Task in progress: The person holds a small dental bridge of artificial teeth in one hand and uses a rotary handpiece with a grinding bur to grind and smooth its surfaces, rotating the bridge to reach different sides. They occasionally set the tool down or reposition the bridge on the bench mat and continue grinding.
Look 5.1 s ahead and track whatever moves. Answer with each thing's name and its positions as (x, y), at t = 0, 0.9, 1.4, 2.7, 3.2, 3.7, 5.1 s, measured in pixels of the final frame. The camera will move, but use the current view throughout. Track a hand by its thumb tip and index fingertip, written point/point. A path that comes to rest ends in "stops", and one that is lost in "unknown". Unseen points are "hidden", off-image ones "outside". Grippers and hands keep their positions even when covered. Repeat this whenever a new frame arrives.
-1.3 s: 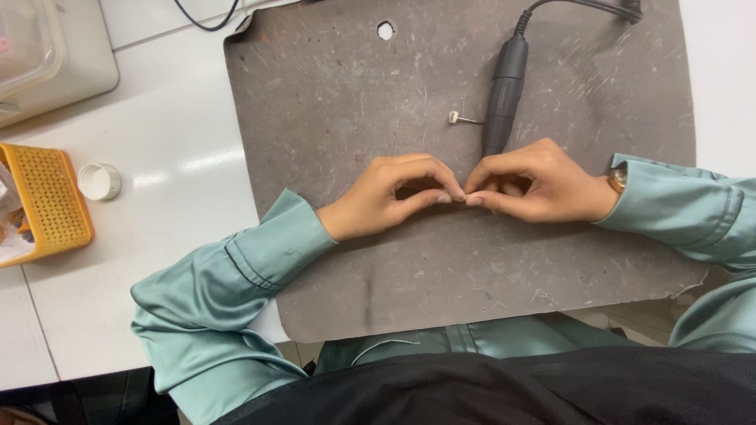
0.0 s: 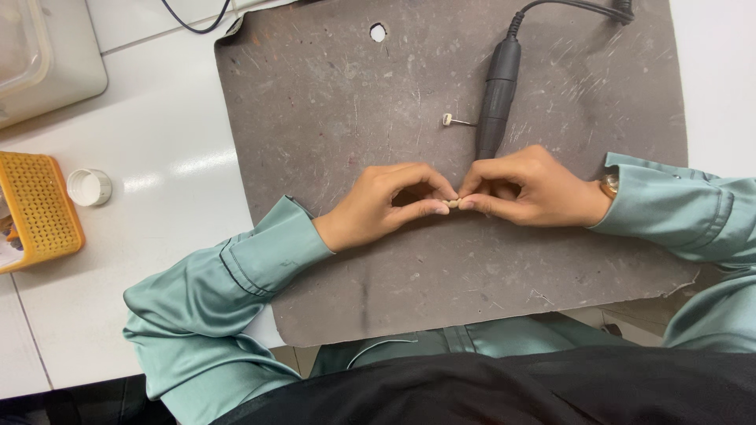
small ivory dental bridge: (454, 204) (455, 189) (453, 195) (451, 183) (446, 205) (443, 218) (445, 204)
left hand: (444, 213)/(450, 195) (437, 195)/(447, 181) (445, 213)/(447, 191) (434, 197)/(434, 186) (439, 223)/(435, 204) (433, 233)/(435, 216) (431, 206)/(437, 194)
right hand: (470, 208)/(468, 201) (473, 194)/(466, 189) (472, 201)/(468, 184) (470, 190)/(471, 177) (468, 207)/(466, 194) (463, 224)/(453, 211) (496, 131)/(493, 184)

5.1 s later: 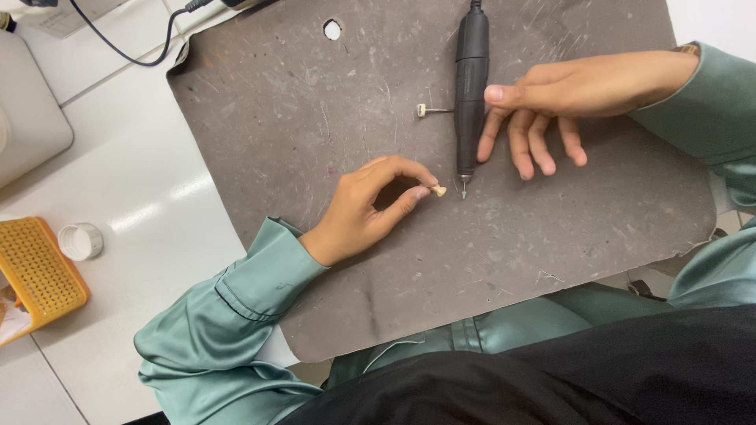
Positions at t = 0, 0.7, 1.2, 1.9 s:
small ivory dental bridge: (437, 190) (466, 231) (467, 216) (433, 156)
black rotary handpiece: (470, 85) (470, 85) (460, 98) (512, 64)
left hand: (423, 195)/(427, 182) (448, 229)/(456, 225) (450, 217)/(455, 210) (431, 177)/(422, 149)
right hand: (479, 101)/(487, 156) (461, 122)/(492, 161) (472, 136)/(507, 154) (493, 130)/(480, 115)

